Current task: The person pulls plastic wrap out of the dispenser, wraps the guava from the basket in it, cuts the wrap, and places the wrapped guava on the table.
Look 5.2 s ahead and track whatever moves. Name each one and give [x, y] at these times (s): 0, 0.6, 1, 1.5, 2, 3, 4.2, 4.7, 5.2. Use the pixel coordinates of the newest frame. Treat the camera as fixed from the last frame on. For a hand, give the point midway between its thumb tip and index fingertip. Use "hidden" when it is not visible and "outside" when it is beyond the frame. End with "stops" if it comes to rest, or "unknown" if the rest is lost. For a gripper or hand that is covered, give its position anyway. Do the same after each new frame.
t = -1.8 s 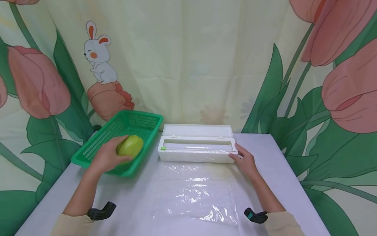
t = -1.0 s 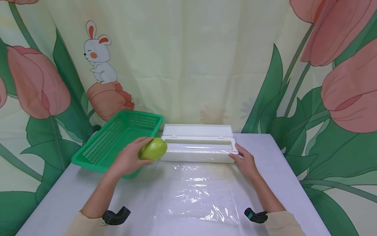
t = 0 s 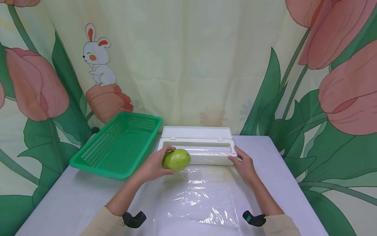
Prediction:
green guava: [177, 160] [186, 165] [191, 170] [194, 172] [194, 173] [194, 177] [193, 182] [193, 184] [191, 190]
left hand: [177, 162] [187, 166] [192, 171] [194, 173] [196, 173] [196, 176] [195, 182] [193, 183] [187, 186]
right hand: [234, 151] [234, 151] [234, 151] [234, 151] [234, 151] [243, 152] [242, 164] [240, 168] [237, 174]

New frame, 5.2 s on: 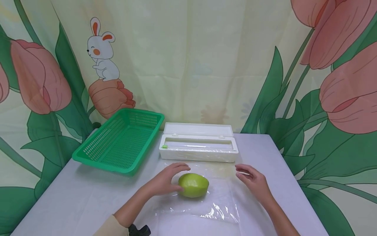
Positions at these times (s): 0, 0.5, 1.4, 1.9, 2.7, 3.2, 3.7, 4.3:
green guava: [193, 186] [192, 193] [191, 188] [191, 188] [191, 188] [192, 181] [194, 176] [194, 171]
clear plastic wrap sheet: [197, 192] [197, 192] [197, 192] [198, 191] [198, 183] [198, 178] [198, 175] [198, 171]
left hand: [189, 181] [187, 189] [173, 201] [163, 217] [163, 195] [166, 175] [167, 167] [170, 167]
right hand: [238, 171] [237, 173] [231, 199] [231, 224] [238, 201] [237, 179] [234, 167] [230, 168]

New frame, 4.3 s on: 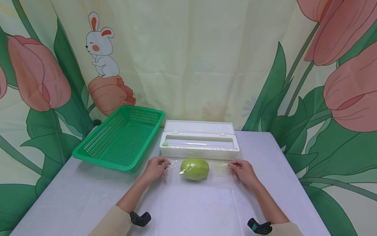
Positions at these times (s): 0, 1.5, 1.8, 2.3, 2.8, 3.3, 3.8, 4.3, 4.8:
green guava: [194, 169] [194, 162] [194, 162] [194, 162] [194, 162] [195, 160] [196, 157] [197, 155] [195, 149]
clear plastic wrap sheet: [199, 169] [198, 162] [199, 162] [198, 161] [197, 162] [197, 160] [198, 157] [198, 155] [196, 149]
left hand: [170, 165] [169, 154] [176, 153] [189, 162] [188, 163] [189, 160] [193, 159] [193, 157] [192, 150]
right hand: [231, 166] [235, 159] [227, 157] [208, 164] [204, 166] [206, 160] [207, 152] [208, 148] [198, 152]

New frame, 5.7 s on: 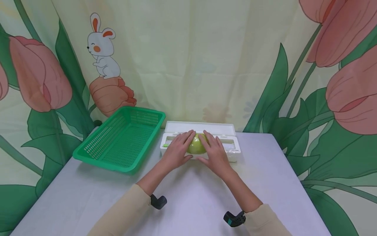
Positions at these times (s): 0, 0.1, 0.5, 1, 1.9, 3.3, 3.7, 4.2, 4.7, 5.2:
green guava: [197, 144] [197, 143] [197, 142] [197, 138] [197, 133] [197, 125] [198, 124] [199, 121] [199, 120] [200, 118]
clear plastic wrap sheet: [198, 144] [198, 143] [198, 142] [197, 141] [197, 137] [198, 130] [198, 128] [199, 126] stops
left hand: [196, 146] [196, 145] [194, 142] [190, 140] [190, 134] [188, 127] [189, 125] [189, 123] stops
right hand: [200, 147] [202, 146] [204, 143] [207, 141] [208, 134] [210, 125] [211, 123] [211, 121] [212, 120] [213, 119]

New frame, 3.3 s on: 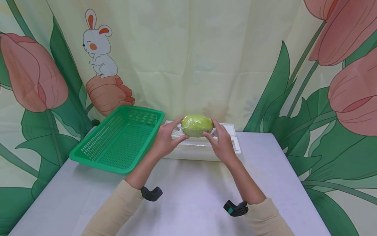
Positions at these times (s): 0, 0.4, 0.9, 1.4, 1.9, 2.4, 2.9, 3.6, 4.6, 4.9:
green guava: [197, 126] [197, 124] [198, 122] [198, 121] [199, 119] [199, 121] [199, 127] [199, 133] [196, 142] [196, 142]
clear plastic wrap sheet: [197, 130] [197, 129] [198, 127] [198, 126] [199, 125] [199, 126] [199, 131] [199, 136] [196, 143] [196, 144]
left hand: [187, 127] [188, 126] [188, 124] [187, 123] [187, 122] [187, 123] [187, 126] [191, 137] [192, 142] [193, 143]
right hand: [209, 125] [211, 124] [211, 122] [212, 120] [213, 120] [212, 125] [208, 130] [206, 134] [202, 144] [203, 143]

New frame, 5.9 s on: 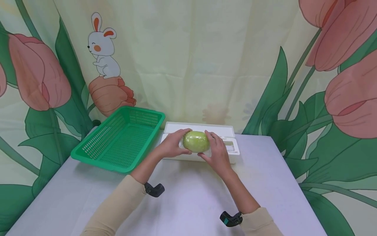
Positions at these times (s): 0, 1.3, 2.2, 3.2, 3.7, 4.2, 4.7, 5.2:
green guava: [196, 142] [196, 140] [197, 137] [198, 131] [198, 128] [199, 126] [200, 122] [202, 120]
clear plastic wrap sheet: [196, 143] [196, 142] [197, 140] [198, 135] [198, 132] [199, 130] [200, 126] [201, 125]
left hand: [193, 142] [193, 139] [191, 136] [189, 131] [189, 127] [190, 124] [189, 120] [190, 118]
right hand: [204, 144] [204, 142] [207, 138] [210, 132] [211, 128] [213, 125] [214, 121] [216, 118]

